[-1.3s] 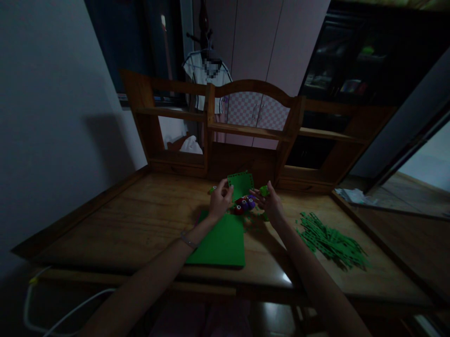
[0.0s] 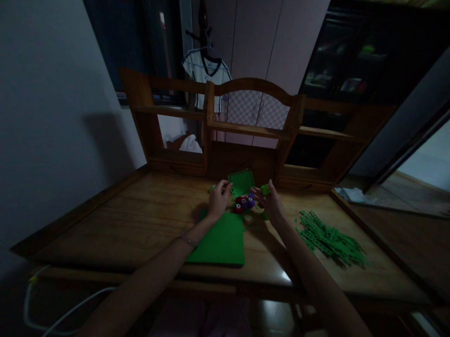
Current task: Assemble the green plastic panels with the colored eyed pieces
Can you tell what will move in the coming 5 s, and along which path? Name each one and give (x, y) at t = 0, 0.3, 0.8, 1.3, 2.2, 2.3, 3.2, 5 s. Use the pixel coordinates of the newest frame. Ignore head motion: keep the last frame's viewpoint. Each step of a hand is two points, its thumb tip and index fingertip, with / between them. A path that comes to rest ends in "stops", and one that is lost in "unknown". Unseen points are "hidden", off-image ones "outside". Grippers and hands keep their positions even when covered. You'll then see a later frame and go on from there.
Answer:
small green sheet with punched edges: (241, 183) (242, 183) (240, 185) (241, 191) (239, 189) (239, 189) (241, 192) (237, 184)
left hand: (232, 185)/(232, 187) (231, 185)/(231, 186) (240, 191)/(238, 190) (245, 197)/(243, 198) (246, 199)/(246, 197) (246, 198)/(246, 197) (246, 199)/(242, 215) (239, 189)/(240, 203)

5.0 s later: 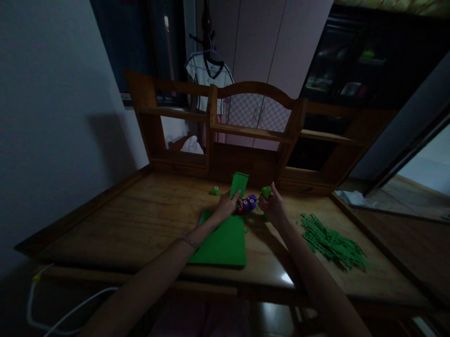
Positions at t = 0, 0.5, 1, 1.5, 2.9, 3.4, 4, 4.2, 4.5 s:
left hand: (241, 191)/(242, 205) (241, 191)/(242, 203) (241, 192)/(242, 206) (242, 192)/(242, 206) (243, 194)/(240, 210) (243, 195)/(241, 210) (245, 195)/(239, 206) (246, 197)/(241, 207) (247, 198)/(241, 208)

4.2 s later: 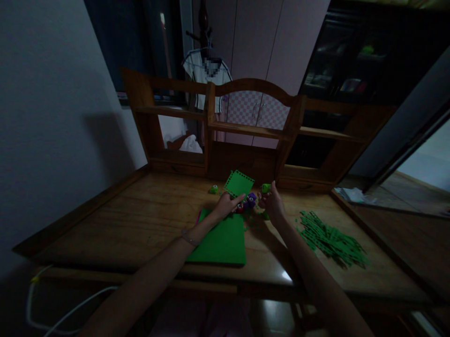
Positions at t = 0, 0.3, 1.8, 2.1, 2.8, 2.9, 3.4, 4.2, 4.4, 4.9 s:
lime green eyed craft punch: (265, 188) (265, 189) (260, 188) (253, 192) (252, 192) (252, 193) (253, 192) stops
right hand: (273, 182)/(265, 193) (272, 182)/(263, 193) (258, 190)/(259, 191) (251, 196)/(255, 195) (250, 197)/(253, 195) (249, 199)/(252, 195) (250, 197)/(253, 193) (254, 193)/(255, 191) stops

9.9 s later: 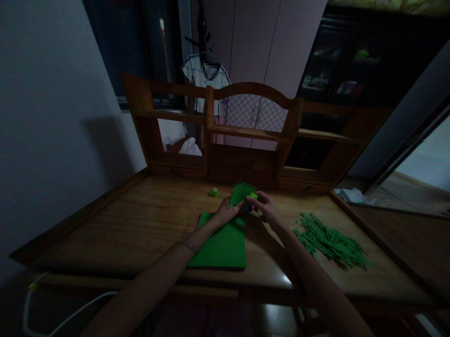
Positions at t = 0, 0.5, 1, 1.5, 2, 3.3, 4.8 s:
small green sheet with punched edges: (242, 194) (238, 191) (234, 188) (231, 187) stops
lime green eyed craft punch: (252, 197) (253, 197) (259, 194) (254, 199) (247, 210) hidden (249, 215)
red eyed craft punch: hidden hidden (239, 208) (239, 208) (239, 208) (241, 203) (254, 192)
right hand: (251, 197)/(252, 200) (251, 198)/(252, 200) (255, 195)/(256, 192) (249, 201)/(249, 196) (244, 212)/(243, 204) (245, 212)/(240, 203) (253, 197)/(253, 189)

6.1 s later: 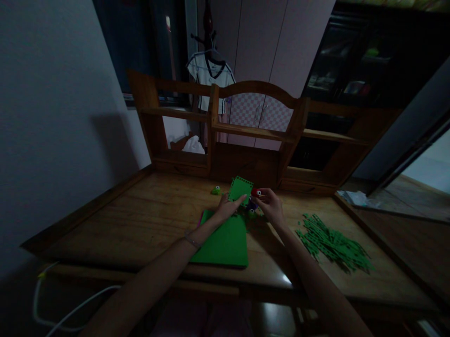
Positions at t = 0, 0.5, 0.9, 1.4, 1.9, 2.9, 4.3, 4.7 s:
right hand: (256, 198)/(258, 192) (256, 198)/(258, 192) (255, 200)/(255, 192) (256, 197)/(254, 192) (253, 199)/(253, 195) (252, 201)/(252, 199) (255, 197)/(255, 201) (254, 197)/(255, 202)

